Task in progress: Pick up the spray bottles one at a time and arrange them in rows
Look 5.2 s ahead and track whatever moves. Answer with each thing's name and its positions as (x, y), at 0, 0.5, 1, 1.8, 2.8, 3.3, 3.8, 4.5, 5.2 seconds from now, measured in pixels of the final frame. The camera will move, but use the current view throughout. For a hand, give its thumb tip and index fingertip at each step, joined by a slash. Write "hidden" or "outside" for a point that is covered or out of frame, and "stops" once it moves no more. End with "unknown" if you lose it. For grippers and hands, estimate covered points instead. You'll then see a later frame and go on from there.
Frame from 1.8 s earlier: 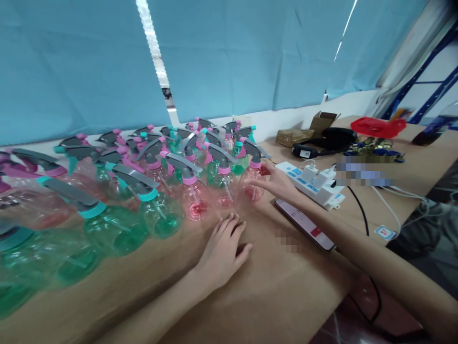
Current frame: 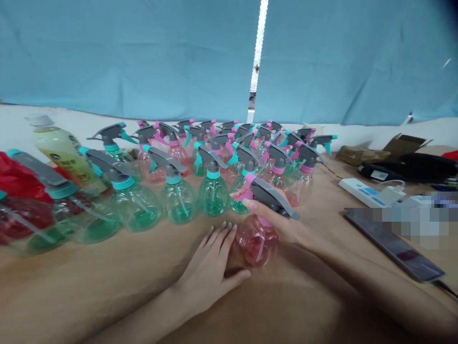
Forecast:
pink spray bottle with grey trigger head: (260, 226) (264, 222) (264, 218) stops
left hand: (249, 273)/(241, 231) (248, 272)/(238, 233) (248, 270)/(239, 234) (244, 266)/(240, 236) stops
right hand: (245, 205)/(241, 200) (250, 197)/(254, 206) (252, 197)/(250, 194) (252, 200)/(252, 194) (253, 196)/(256, 201) (256, 194)/(263, 205) (253, 199)/(253, 201) (253, 199)/(249, 196) (253, 198)/(248, 191)

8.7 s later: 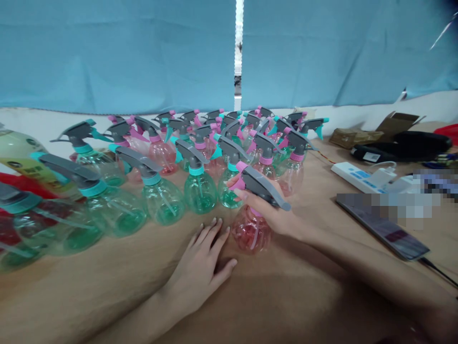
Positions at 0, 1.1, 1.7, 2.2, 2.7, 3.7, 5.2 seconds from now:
pink spray bottle with grey trigger head: (252, 213) (259, 217) (254, 214) (254, 214) (254, 213) (259, 215) (336, 187)
left hand: (234, 259)/(229, 231) (234, 259)/(229, 230) (234, 259)/(230, 231) (234, 260)/(229, 231) (234, 260)/(229, 231) (233, 259)/(229, 230) (309, 238)/(302, 216)
right hand: (237, 193)/(236, 191) (241, 195)/(249, 204) (238, 196)/(239, 192) (239, 195)/(239, 193) (239, 196)/(239, 191) (239, 195)/(249, 202) (340, 186)/(340, 186)

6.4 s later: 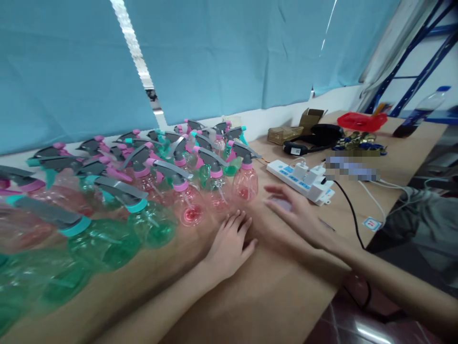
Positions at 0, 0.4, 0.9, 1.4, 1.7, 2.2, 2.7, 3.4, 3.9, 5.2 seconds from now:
green spray bottle with teal collar: outside outside outside outside outside outside outside (146, 295) (142, 297) (148, 289)
left hand: (255, 240)/(251, 220) (193, 299)/(196, 269) outside unknown
right hand: (265, 201)/(264, 188) (199, 285)/(194, 258) outside unknown

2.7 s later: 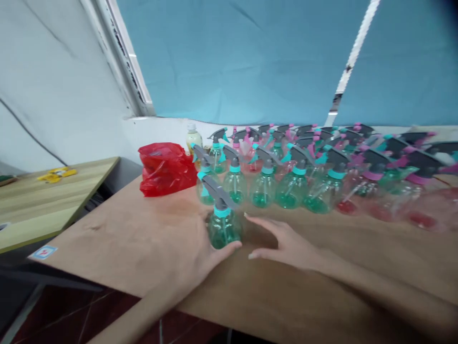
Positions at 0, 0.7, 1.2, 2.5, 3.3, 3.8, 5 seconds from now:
green spray bottle with teal collar: (227, 194) (344, 216) (360, 213) stops
right hand: (252, 256)/(247, 216) (349, 188)/(338, 181) (354, 187)/(345, 185) (354, 185)/(344, 184) (352, 189)/(340, 183) (351, 189)/(338, 179) (353, 187)/(352, 195)

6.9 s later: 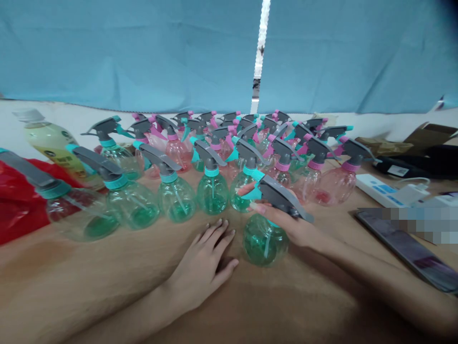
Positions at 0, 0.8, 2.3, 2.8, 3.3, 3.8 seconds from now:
right hand: (251, 208)/(242, 193) (253, 205)/(247, 201) (253, 207)/(244, 194) stops

